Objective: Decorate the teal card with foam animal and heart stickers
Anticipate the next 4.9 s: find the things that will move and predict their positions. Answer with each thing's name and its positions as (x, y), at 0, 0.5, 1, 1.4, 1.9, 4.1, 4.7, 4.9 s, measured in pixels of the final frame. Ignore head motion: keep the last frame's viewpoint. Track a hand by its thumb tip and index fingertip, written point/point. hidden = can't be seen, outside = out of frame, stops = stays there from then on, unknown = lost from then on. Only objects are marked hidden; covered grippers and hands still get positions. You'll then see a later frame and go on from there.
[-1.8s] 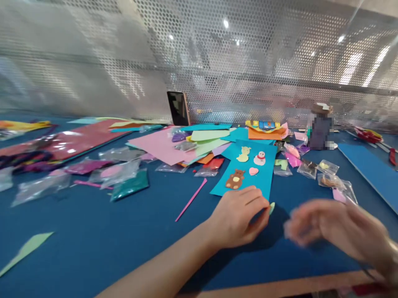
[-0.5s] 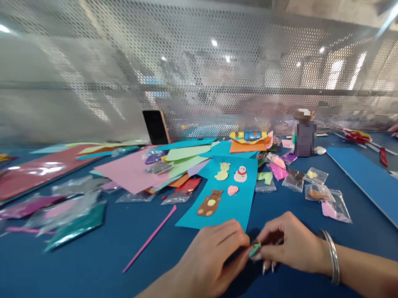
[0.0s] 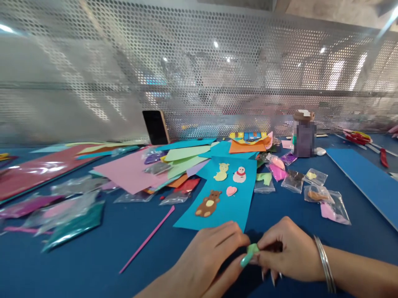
small light green clay piece: (252, 250) (252, 244) (251, 244) (248, 257) (249, 252) hidden hidden (243, 223)
left hand: (241, 255)/(248, 256) (243, 272)/(256, 235) (247, 265)/(257, 237) (244, 257)/(249, 257) (251, 267)/(242, 265) (243, 233)/(231, 249) (242, 231)/(244, 231) (236, 226)/(242, 226)
right hand: (241, 269)/(257, 277) (246, 251)/(262, 278) (241, 260)/(261, 278) (241, 262)/(257, 277) (241, 259)/(266, 270) unknown

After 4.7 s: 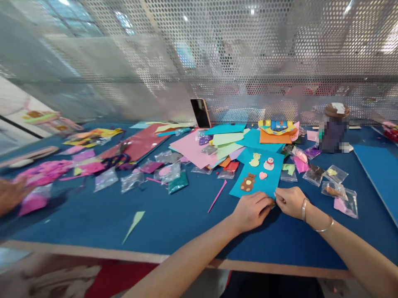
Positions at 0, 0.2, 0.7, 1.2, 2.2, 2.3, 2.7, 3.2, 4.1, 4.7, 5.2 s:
left hand: (272, 205)/(273, 205) (268, 201)/(272, 201) (270, 205)/(273, 200) (268, 210)/(269, 194) (274, 212)/(274, 198) (274, 215)/(274, 201) (275, 216)/(275, 195) (274, 217)/(279, 200) (275, 215)/(279, 200) (274, 212)/(273, 192) (269, 209)/(273, 198)
right hand: (278, 195)/(281, 202) (278, 197)/(280, 203) (281, 199)/(268, 185) (268, 203)/(269, 179) (269, 206)/(269, 181) (270, 206)/(270, 180) (268, 207)/(270, 179) stops

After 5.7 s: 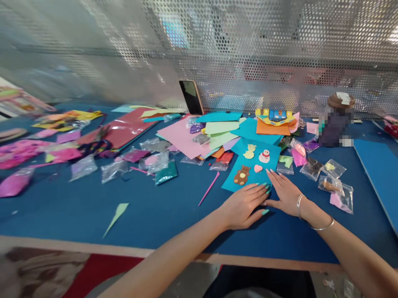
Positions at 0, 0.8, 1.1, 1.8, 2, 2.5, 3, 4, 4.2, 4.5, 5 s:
left hand: (266, 211)/(270, 194) (263, 210)/(264, 193) (265, 208)/(265, 189) (263, 209)/(264, 197) (265, 208)/(268, 189) (259, 198)/(260, 183) (261, 199)/(266, 189) (261, 200)/(267, 192) (263, 202)/(269, 195) (262, 201)/(268, 191) (260, 197)/(263, 190)

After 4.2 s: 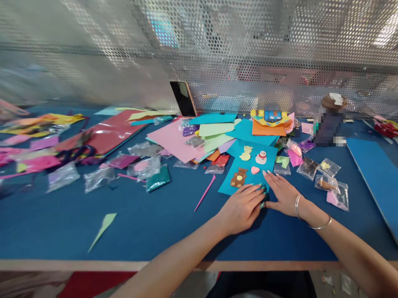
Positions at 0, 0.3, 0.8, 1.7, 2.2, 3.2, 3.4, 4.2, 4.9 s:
left hand: (261, 204)/(267, 196) (261, 203)/(266, 192) (259, 200)/(261, 191) (263, 209)/(260, 199) (264, 209)/(260, 197) (259, 206)/(264, 197) (258, 208)/(263, 200) (254, 202)/(259, 191) (253, 201)/(253, 188)

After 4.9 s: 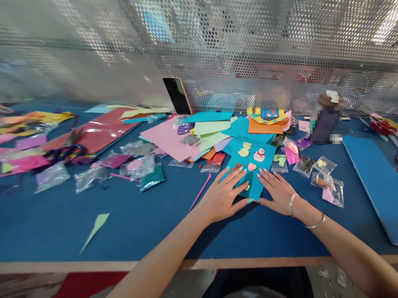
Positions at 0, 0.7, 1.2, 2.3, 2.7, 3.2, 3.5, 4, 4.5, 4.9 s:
small light green clay piece: (248, 188) (247, 189) (252, 189) (262, 186) (265, 184) (264, 185) (266, 186) (271, 175) (266, 180) (269, 185)
left hand: (249, 199)/(249, 186) (245, 190)/(248, 188) (254, 188)/(252, 190) (268, 189)/(263, 188) (266, 186)/(262, 185) (265, 188)/(265, 182) (265, 187)/(263, 185) (261, 181)/(261, 180) (263, 183)/(264, 182) (266, 188)/(268, 186)
right hand: (256, 200)/(258, 176) (256, 202)/(258, 176) (258, 200)/(256, 179) (263, 188)/(262, 183) (263, 186)/(262, 187) (265, 185)/(265, 189) (264, 185)/(267, 189) (274, 173)/(277, 178) (266, 189)/(263, 179) (266, 187)/(264, 188)

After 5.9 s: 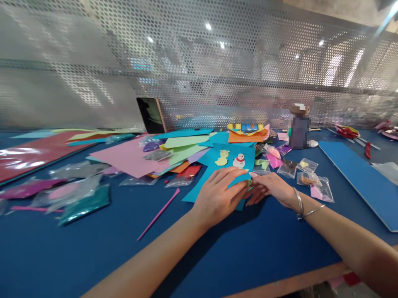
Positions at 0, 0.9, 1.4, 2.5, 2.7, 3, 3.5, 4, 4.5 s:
small light green clay piece: (250, 182) hidden hidden (256, 177) (263, 181) (272, 180) (270, 184) hidden hidden
left hand: (246, 186)/(248, 186) (250, 190)/(249, 189) (252, 193)/(249, 194) (247, 191)/(253, 179) (249, 199)/(255, 186) (250, 219)/(254, 183) (253, 209)/(249, 186) (250, 197)/(246, 184) (227, 172)/(223, 161)
right hand: (248, 175)/(244, 194) (245, 190)/(242, 197) (244, 193)/(253, 197) (255, 181)/(255, 185) (266, 184)/(273, 186) (272, 180)/(279, 187) (277, 180)/(271, 174) (261, 199)/(266, 191) (263, 199)/(272, 193)

